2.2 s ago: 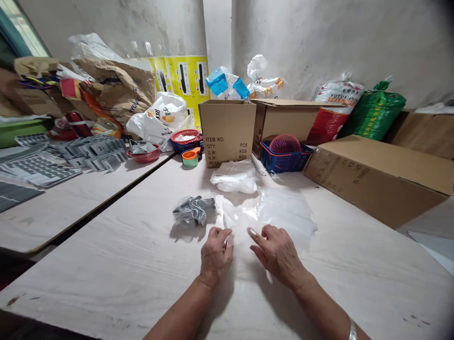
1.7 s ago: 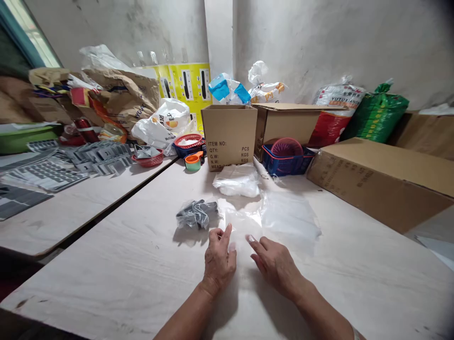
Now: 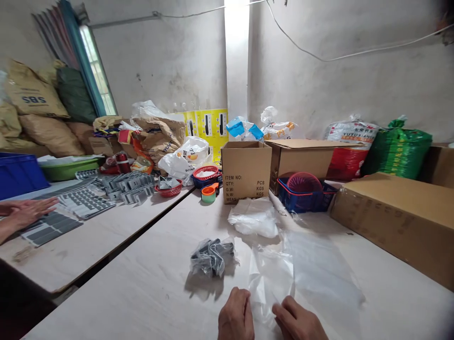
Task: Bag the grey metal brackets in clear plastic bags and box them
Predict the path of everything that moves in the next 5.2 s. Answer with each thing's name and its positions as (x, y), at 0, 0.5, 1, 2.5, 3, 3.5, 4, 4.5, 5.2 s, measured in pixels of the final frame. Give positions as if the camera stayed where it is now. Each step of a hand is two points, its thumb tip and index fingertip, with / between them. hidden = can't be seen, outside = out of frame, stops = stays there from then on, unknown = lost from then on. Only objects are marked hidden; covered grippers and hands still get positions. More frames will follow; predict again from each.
clear plastic bag: (270, 279) (269, 280) (270, 278) hidden hidden (273, 281) (266, 283) (264, 283) (284, 307)
grey metal bracket: hidden hidden hidden (88, 247) (108, 250) (133, 255) outside outside (266, 335)
left hand: (248, 299)/(254, 300) (246, 297)/(252, 297) (247, 297)/(252, 300) (128, 263)/(123, 261) unknown

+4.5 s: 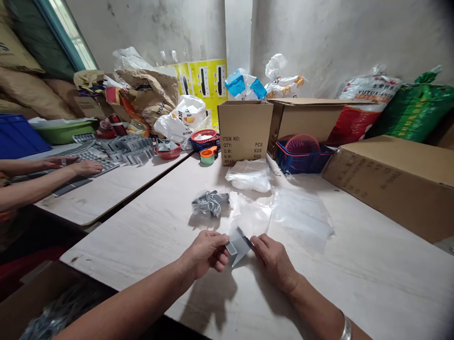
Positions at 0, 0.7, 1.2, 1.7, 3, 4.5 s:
clear plastic bag: (250, 219) (263, 232) (258, 237) (253, 234) (241, 238) (255, 245)
grey metal bracket: (239, 246) (244, 243) (248, 253) (247, 252) (244, 247) (260, 249)
left hand: (233, 237)/(229, 247) (240, 238)/(239, 247) (237, 240)/(234, 244) (237, 244)/(234, 246) (236, 240)/(239, 242) (242, 244)/(247, 236)
right hand: (258, 246)/(250, 243) (251, 260)/(247, 256) (260, 246)/(255, 243) (258, 244)/(255, 244) (256, 255)/(260, 255) (269, 236)/(274, 240)

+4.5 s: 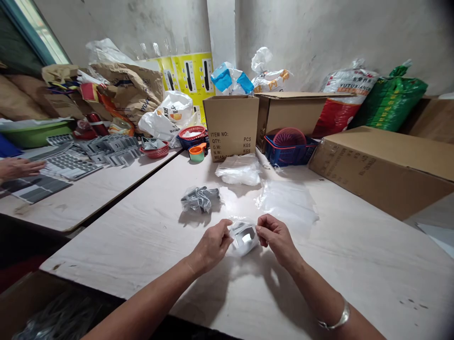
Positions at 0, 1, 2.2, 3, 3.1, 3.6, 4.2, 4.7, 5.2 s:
clear plastic bag: (243, 236) (232, 237) (224, 256) (226, 255) (226, 254) (229, 255) (234, 244) (231, 238) (230, 239)
grey metal bracket: (245, 238) (232, 238) (221, 241) (223, 242) (224, 242) (230, 243) (234, 242) (232, 238) (230, 238)
left hand: (231, 236)/(235, 229) (224, 244)/(229, 245) (209, 225)/(212, 234) (210, 227)/(212, 232) (212, 229)/(215, 232) (214, 254)/(220, 232) (226, 253)/(235, 247) (230, 256)/(232, 255) (226, 246)/(233, 232)
right hand: (256, 226)/(261, 230) (244, 239)/(236, 227) (241, 249)/(230, 246) (245, 247)/(236, 244) (246, 246)/(236, 243) (242, 244)/(236, 233) (251, 258)/(240, 247) (237, 254)/(231, 256) (240, 238)/(233, 232)

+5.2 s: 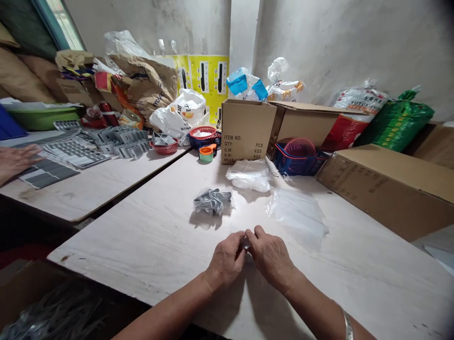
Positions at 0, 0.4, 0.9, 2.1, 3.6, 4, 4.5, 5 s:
clear plastic bag: (245, 244) (240, 228) (227, 201) (226, 206) hidden hidden hidden hidden
grey metal bracket: (245, 243) (241, 228) (227, 201) (226, 206) hidden hidden hidden hidden
clear plastic bag: hidden hidden hidden hidden (300, 208) (295, 208) (257, 226) (266, 260)
left hand: (242, 251)/(249, 236) (219, 213)/(218, 203) (213, 193)/(214, 193) (216, 196)/(213, 193) (268, 226)/(268, 233) (264, 227)/(266, 233) (260, 226)/(260, 230) (268, 244)/(275, 245)
right hand: (256, 243)/(248, 237) (248, 226)/(255, 234) (229, 203)/(229, 203) (224, 219)/(228, 201) (295, 224)/(289, 218) (305, 221)/(302, 224) (264, 254)/(260, 248) (289, 249)/(283, 213)

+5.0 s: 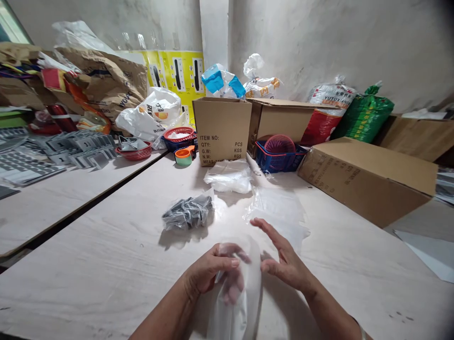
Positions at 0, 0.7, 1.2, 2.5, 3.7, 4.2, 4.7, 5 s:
clear plastic bag: (236, 283) (238, 242) (232, 227) (235, 237) (238, 229) (239, 225) (235, 225) (236, 228)
left hand: (240, 261)/(251, 259) (237, 245)/(232, 245) (233, 233)/(229, 236) (225, 243)/(228, 240) (228, 240)/(224, 234) (227, 240)/(228, 233) (226, 239)/(225, 234) (225, 237)/(223, 232)
right hand: (263, 264)/(258, 221) (276, 225)/(281, 213) (247, 259)/(247, 239) (258, 247)/(250, 242) (258, 244)/(245, 234) (257, 243)/(245, 230) (255, 248)/(245, 237) (257, 251)/(246, 240)

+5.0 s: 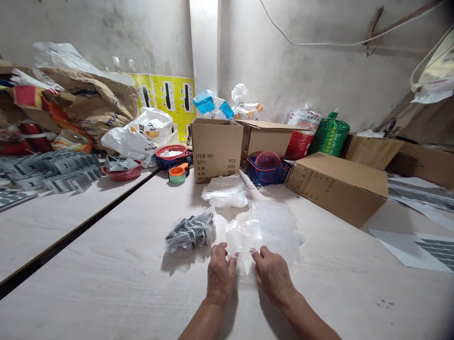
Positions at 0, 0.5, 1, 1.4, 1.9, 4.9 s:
left hand: (234, 252)/(231, 246) (228, 258)/(232, 244) (234, 263)/(234, 251) (231, 258)/(232, 250) (224, 262)/(226, 251) (229, 264)/(227, 246)
right hand: (264, 262)/(253, 253) (255, 259)/(257, 266) (257, 258)/(252, 260) (256, 264)/(247, 264) (262, 265)/(253, 265) (259, 267)/(254, 269)

